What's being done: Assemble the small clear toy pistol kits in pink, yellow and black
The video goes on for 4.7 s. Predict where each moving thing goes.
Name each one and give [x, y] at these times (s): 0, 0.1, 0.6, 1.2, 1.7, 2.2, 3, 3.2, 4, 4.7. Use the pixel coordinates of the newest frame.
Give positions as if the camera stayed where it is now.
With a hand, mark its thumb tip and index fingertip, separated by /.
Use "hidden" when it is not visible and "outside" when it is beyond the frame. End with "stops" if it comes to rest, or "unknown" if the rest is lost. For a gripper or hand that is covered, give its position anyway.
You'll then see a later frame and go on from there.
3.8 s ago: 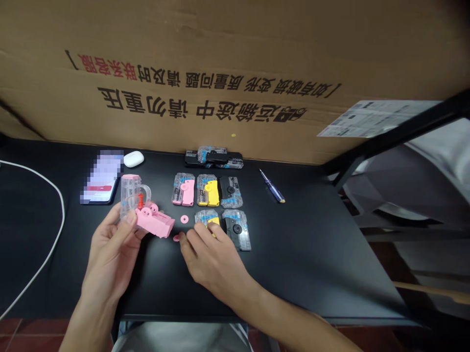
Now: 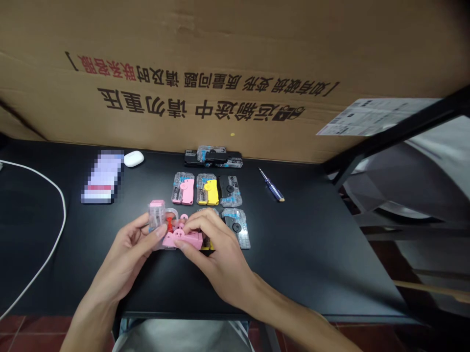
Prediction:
clear toy pistol body with red trigger: [160, 223] [159, 223] [159, 223] [158, 223] [160, 222] [157, 221] [164, 222] [166, 225] [167, 224] [171, 226]
pink pistol grip shell: [184, 239] [184, 239] [184, 239] [183, 241] [184, 241] [188, 239] [207, 219] stops
left hand: [170, 228]/[171, 213] [168, 224]/[172, 213] [168, 223]/[173, 210] [168, 223]/[173, 212] [169, 224]/[174, 212] [164, 216]/[168, 208] [171, 219]/[161, 212] [171, 220]/[162, 215] [170, 220]/[163, 212] [172, 220]/[166, 215]
right hand: [179, 239]/[180, 236] [180, 239]/[181, 235] [177, 240]/[182, 238] [176, 247]/[179, 240] [178, 242]/[181, 239] [183, 240]/[186, 237] [206, 216]/[206, 218] stops

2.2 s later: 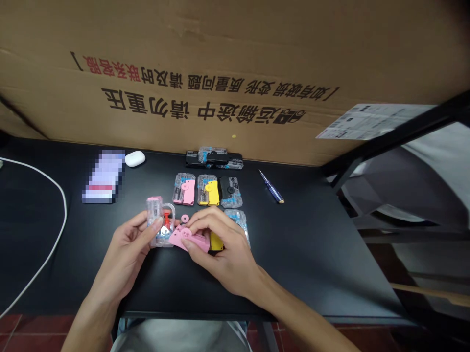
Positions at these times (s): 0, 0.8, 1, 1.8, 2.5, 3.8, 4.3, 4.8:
clear toy pistol body with red trigger: [159, 221] [166, 222] [168, 225] [169, 224] [173, 225] [174, 225] [174, 234] [174, 234]
pink pistol grip shell: [189, 239] [209, 219] [209, 219] [208, 218] [208, 221] [204, 211] [185, 221] [180, 228]
left hand: [166, 216]/[169, 208] [172, 219]/[162, 212] [172, 220]/[163, 215] [171, 220]/[164, 212] [174, 220]/[167, 215] [173, 220]/[167, 216] [169, 227]/[171, 222] [173, 230]/[172, 226]
right hand: [185, 240]/[188, 237] [207, 217]/[208, 219] [208, 215]/[209, 218] [207, 214]/[208, 217] [207, 216]/[207, 220] [201, 216]/[198, 203] [187, 245]/[181, 227] [183, 245]/[180, 205]

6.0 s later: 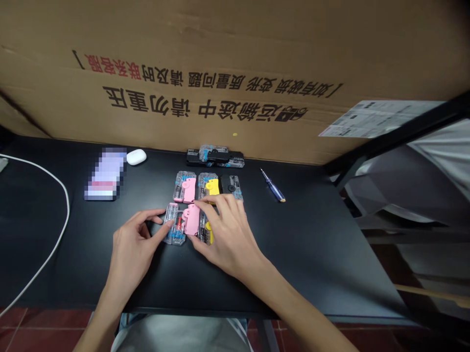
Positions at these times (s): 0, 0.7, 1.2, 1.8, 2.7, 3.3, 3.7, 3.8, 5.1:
clear toy pistol body with red trigger: [174, 224] [174, 224] [174, 224] [173, 224] [174, 225] [174, 226] [175, 226] [175, 226] [172, 234]
left hand: [171, 220]/[166, 213] [172, 220]/[165, 213] [170, 221]/[165, 214] [170, 221]/[165, 214] [170, 221]/[166, 214] [170, 220]/[164, 214] [170, 220]/[165, 215] [170, 220]/[165, 215] [183, 195]/[191, 181]
right hand: [193, 227]/[193, 206] [196, 227]/[198, 205] [197, 228]/[199, 207] [196, 229]/[197, 208] [194, 227]/[195, 205] [192, 227]/[194, 203] [192, 228]/[190, 207] [192, 228]/[189, 207] [210, 252]/[208, 210]

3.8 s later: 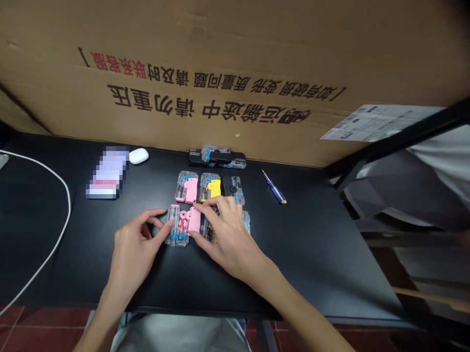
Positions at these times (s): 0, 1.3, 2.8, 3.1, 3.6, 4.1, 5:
clear and pink folding toy pistol: [187, 187] [190, 188] [200, 214] [203, 208] [199, 210] [182, 190] [187, 197]
left hand: [172, 220]/[167, 214] [185, 194]/[193, 181] [201, 222]/[202, 187] [201, 233]/[205, 188] [201, 214]/[202, 201] [187, 193]/[179, 191] [190, 209]/[185, 198]
right hand: [194, 228]/[191, 207] [212, 252]/[210, 210] [202, 217]/[204, 185] [222, 197]/[220, 179] [212, 202]/[212, 185] [190, 197]/[186, 193] [198, 205]/[195, 207]

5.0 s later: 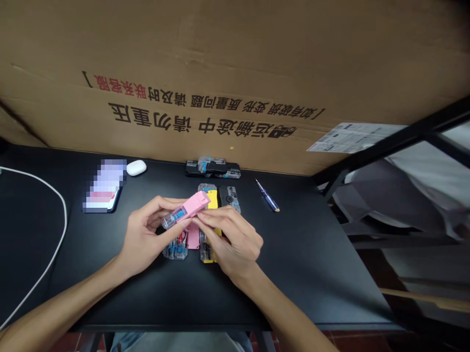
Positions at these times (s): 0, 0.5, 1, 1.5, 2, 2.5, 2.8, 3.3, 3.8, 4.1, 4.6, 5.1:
left hand: [189, 222]/[184, 212] [190, 216]/[184, 206] [187, 216]/[188, 202] [185, 210]/[192, 199] [187, 212]/[192, 199] [188, 210]/[194, 198] [188, 211]/[196, 201] [188, 215]/[194, 201] [189, 220]/[190, 204] [185, 221]/[186, 203] [176, 202]/[195, 195] [186, 209]/[195, 204]
right hand: [196, 217]/[194, 220] [192, 218]/[196, 221] [199, 213]/[197, 209] [195, 214]/[195, 212] [198, 213]/[195, 214] [198, 213]/[195, 215] [199, 211]/[197, 218] [201, 213]/[198, 221] [203, 215]/[198, 223] [203, 215]/[198, 223] [213, 225]/[199, 210] [198, 223]/[187, 213]

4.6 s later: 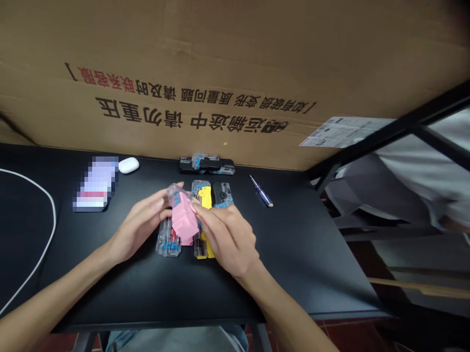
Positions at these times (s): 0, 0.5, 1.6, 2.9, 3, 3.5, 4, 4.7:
clear and pink folding toy pistol: [182, 212] [178, 201] [186, 200] [186, 200] [187, 200] [185, 201] stops
left hand: [166, 198]/[186, 191] [177, 205]/[187, 200] [185, 214]/[194, 195] [181, 211]/[193, 193] [181, 212]/[193, 193] [181, 213]/[192, 190] [182, 213]/[195, 192] [181, 208]/[192, 200]
right hand: [204, 220]/[189, 205] [190, 219]/[178, 209] [187, 216]/[181, 218] [186, 216]/[180, 217] [186, 216]/[181, 216] [187, 216]/[180, 218] [185, 213]/[182, 217] [184, 212]/[181, 211]

